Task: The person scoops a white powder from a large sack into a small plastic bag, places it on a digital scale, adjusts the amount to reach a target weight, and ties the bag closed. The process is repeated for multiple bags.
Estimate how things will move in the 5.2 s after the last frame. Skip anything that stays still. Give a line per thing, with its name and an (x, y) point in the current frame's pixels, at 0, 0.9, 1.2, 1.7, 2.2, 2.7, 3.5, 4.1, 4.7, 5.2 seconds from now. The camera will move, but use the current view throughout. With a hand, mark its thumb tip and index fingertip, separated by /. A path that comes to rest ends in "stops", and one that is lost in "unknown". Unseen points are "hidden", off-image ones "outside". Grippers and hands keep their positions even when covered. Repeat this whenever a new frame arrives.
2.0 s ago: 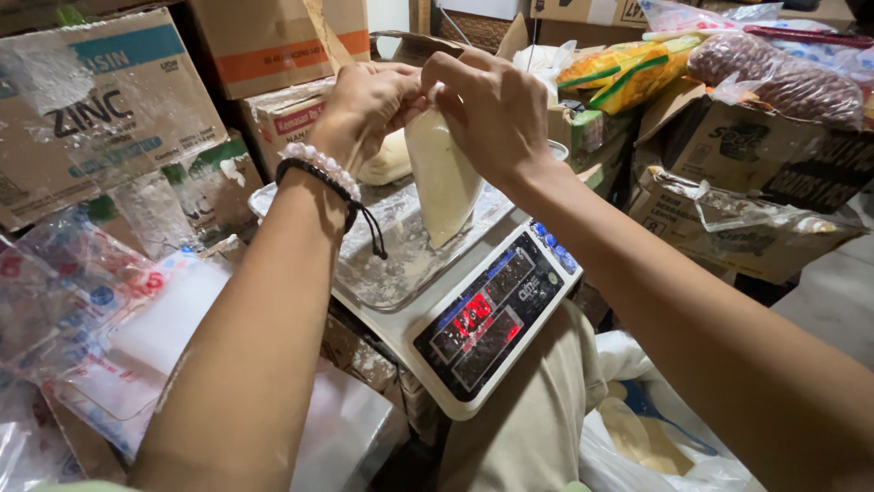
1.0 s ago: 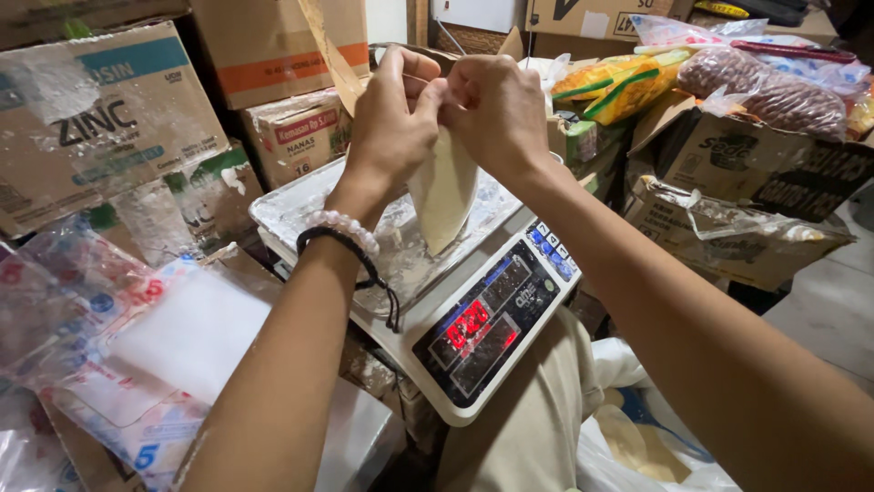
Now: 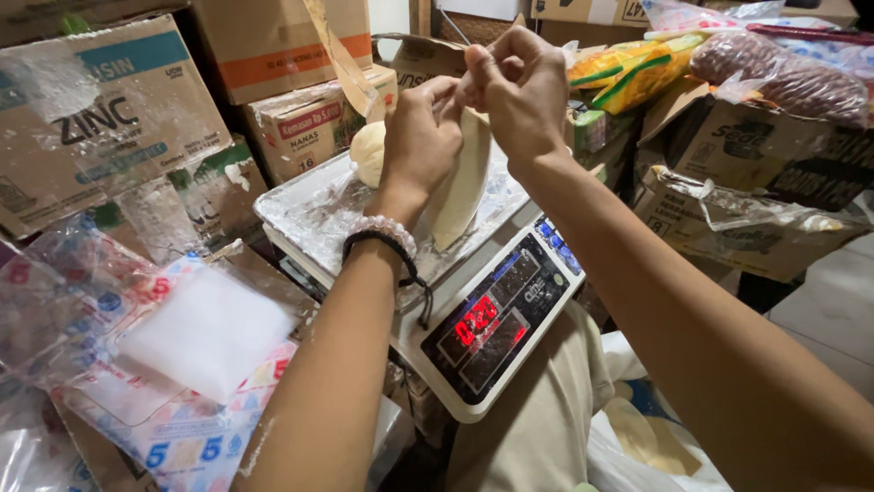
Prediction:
small knotted plastic bag of cream-colored powder: (460, 180) (466, 182) (465, 179) (466, 177) (464, 179) (443, 165) (431, 170) (440, 184) (468, 211) (495, 234)
left hand: (458, 101)/(470, 86) (467, 98)/(471, 109) (460, 85)/(467, 106) (462, 80)/(465, 96) (461, 98)/(470, 117) (456, 129)/(459, 138) (458, 128)/(429, 133) (421, 121)/(420, 145) (397, 135)/(452, 156) (409, 184)/(474, 188)
right hand: (470, 45)/(481, 71) (446, 50)/(469, 106) (458, 40)/(465, 86) (477, 37)/(507, 66) (503, 29)/(516, 70) (489, 113)/(451, 136) (472, 100)/(436, 129) (454, 95)/(436, 131) (490, 127)/(476, 158) (527, 149)/(503, 187)

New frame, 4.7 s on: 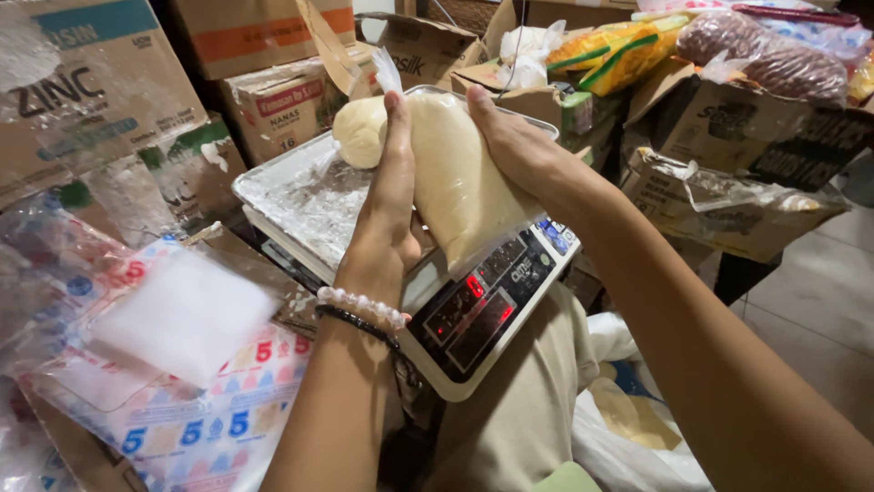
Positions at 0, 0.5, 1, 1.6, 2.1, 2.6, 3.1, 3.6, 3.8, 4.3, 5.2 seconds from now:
small knotted plastic bag of cream-colored powder: (457, 178) (478, 199) (510, 226) (571, 259) (617, 292) (671, 333) (719, 395) (775, 457) (793, 479) outside outside
left hand: (386, 95)/(441, 123) (398, 150)/(464, 157) (439, 167)/(491, 185) (520, 186)/(575, 200) (592, 206)/(647, 234) (672, 243)/(703, 280) (746, 298)/(747, 349) (854, 352)/(848, 411) outside/(868, 438) outside outside
right hand: (480, 90)/(465, 127) (516, 110)/(492, 156) (561, 141)/(522, 174) (647, 182)/(589, 205) (731, 236)/(650, 246) (815, 295)/(715, 289) outside/(794, 343) outside outside outside outside

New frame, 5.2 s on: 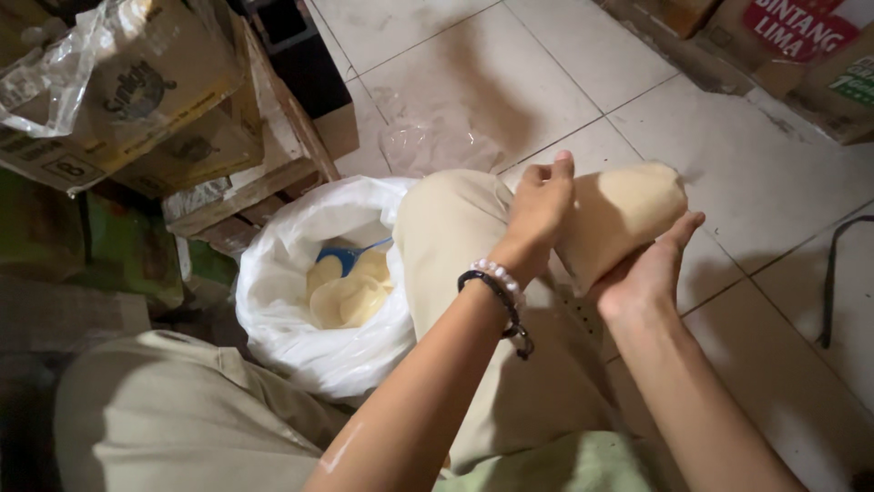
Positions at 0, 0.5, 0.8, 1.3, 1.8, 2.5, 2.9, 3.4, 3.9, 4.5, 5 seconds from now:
small knotted plastic bag of cream-colored powder: (617, 219) (653, 162) (616, 149) stops
left hand: (565, 157)/(560, 177) (675, 169)/(658, 174) (677, 161)/(686, 170) (543, 183)/(562, 183) (395, 210)/(421, 191) (196, 310)/(227, 274) (93, 383)/(130, 339) outside outside outside outside
right hand: (707, 219)/(629, 189) (776, 185)/(699, 174) (776, 163)/(713, 154) (639, 165)/(587, 157) (516, 161)/(474, 153) (281, 240)/(255, 224) (161, 299)/(147, 283) outside outside outside outside

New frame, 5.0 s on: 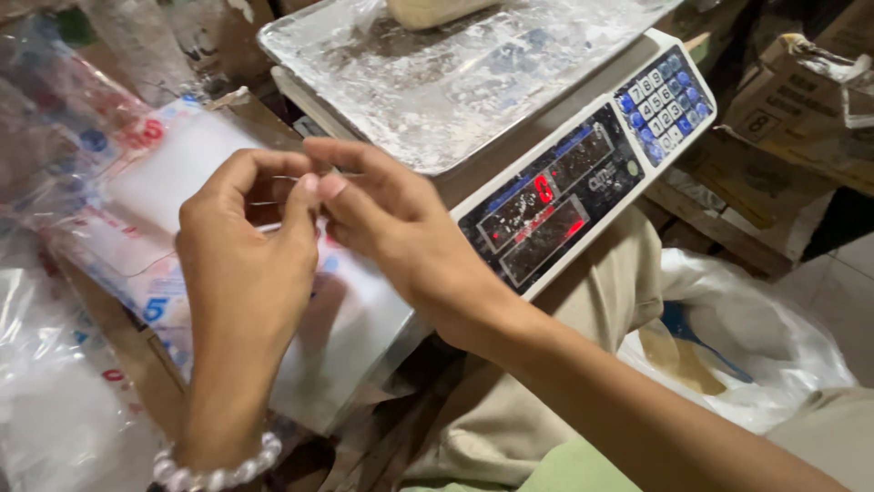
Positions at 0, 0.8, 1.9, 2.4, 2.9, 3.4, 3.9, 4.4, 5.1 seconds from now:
small empty clear plastic bag: (171, 178) (195, 183) (49, 145) (87, 162) (413, 164) (669, 212) (758, 300) (776, 330) (810, 334)
left hand: (310, 182)/(305, 177) (194, 209)/(174, 225) outside/(10, 174) outside (335, 150)/(318, 109) (624, 174)/(619, 182) (737, 222)/(715, 237) (739, 251)/(726, 264) (860, 315)/(807, 305)
right hand: (330, 187)/(307, 152) (274, 240)/(263, 189) (212, 287)/(233, 251) (243, 216)/(214, 182) (510, 174)/(517, 150) (784, 232)/(783, 240) outside/(771, 290) (856, 342)/(855, 351) (780, 335)/(805, 351)

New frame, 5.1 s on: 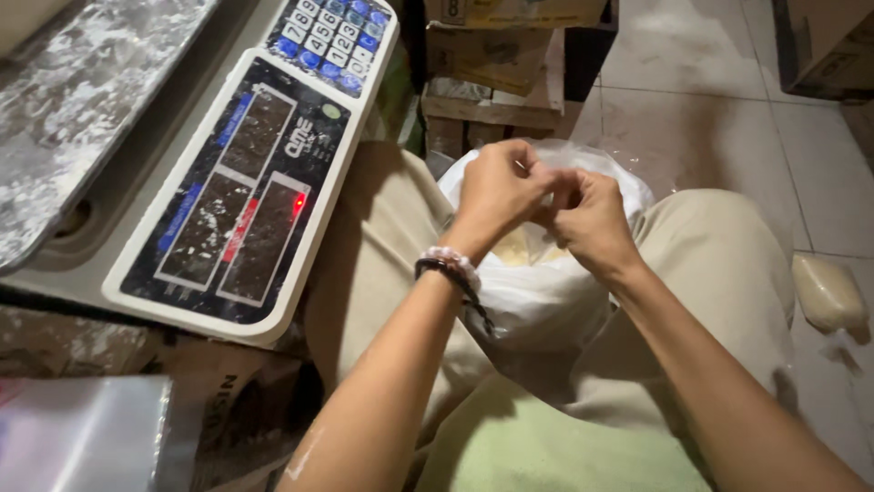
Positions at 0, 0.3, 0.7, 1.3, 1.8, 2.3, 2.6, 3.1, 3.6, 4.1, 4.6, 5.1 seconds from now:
small empty clear plastic bag: (546, 198) (535, 192) (536, 191) (566, 193) (554, 189) (554, 201) (534, 200) (531, 214) (523, 213) (515, 201) (510, 198) (509, 205)
large white sack of powder: (539, 253) (539, 253) (539, 253) (539, 253) (539, 253) (539, 253) (539, 253) (539, 253) (539, 253) (539, 253) (548, 219) (542, 224)
left hand: (565, 164)/(534, 174) (524, 207)/(488, 209) (500, 184)/(497, 180) (555, 155)/(533, 172) (522, 161)/(533, 169) (538, 168)/(528, 197) (516, 210)/(512, 170) (513, 228)/(530, 203) (503, 223)/(511, 196) (496, 213)/(496, 178) (495, 204)/(489, 185) (508, 230)/(491, 195)
right hand: (536, 208)/(555, 212) (542, 216)/(597, 221) (560, 211)/(575, 210) (585, 174)/(595, 185) (587, 172)/(582, 179) (550, 210)/(554, 189) (539, 222)/(539, 190) (530, 244)/(538, 204) (541, 226)/(529, 200) (540, 240)/(557, 206) (518, 277)/(526, 252) (503, 300)/(513, 251)

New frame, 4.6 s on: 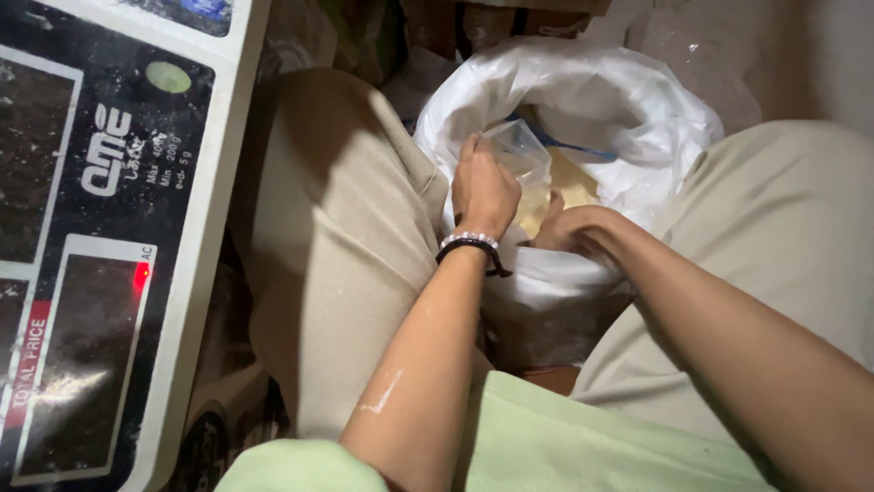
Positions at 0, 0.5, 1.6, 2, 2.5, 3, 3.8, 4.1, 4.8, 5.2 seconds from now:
large white sack of powder: (567, 175) (558, 178) (572, 175) (578, 175) (584, 180) (587, 177) (589, 172) (587, 173) (595, 171) (595, 171)
left hand: (496, 166)/(485, 138) (514, 197)/(489, 148) (486, 190)/(483, 135) (479, 193)/(477, 139) (497, 170)/(479, 124) (497, 166)/(485, 112) (496, 169)/(487, 110) (513, 177)/(480, 113) (500, 178)/(487, 116) (504, 162)/(491, 106)
right hand: (527, 248)/(537, 209) (510, 270)/(520, 205) (601, 120)/(627, 87) (617, 140)/(657, 91) (519, 226)/(546, 191) (552, 195)/(559, 197) (531, 213)/(541, 210) (523, 187)/(529, 197) (533, 178)/(590, 144) (549, 177)/(593, 143)

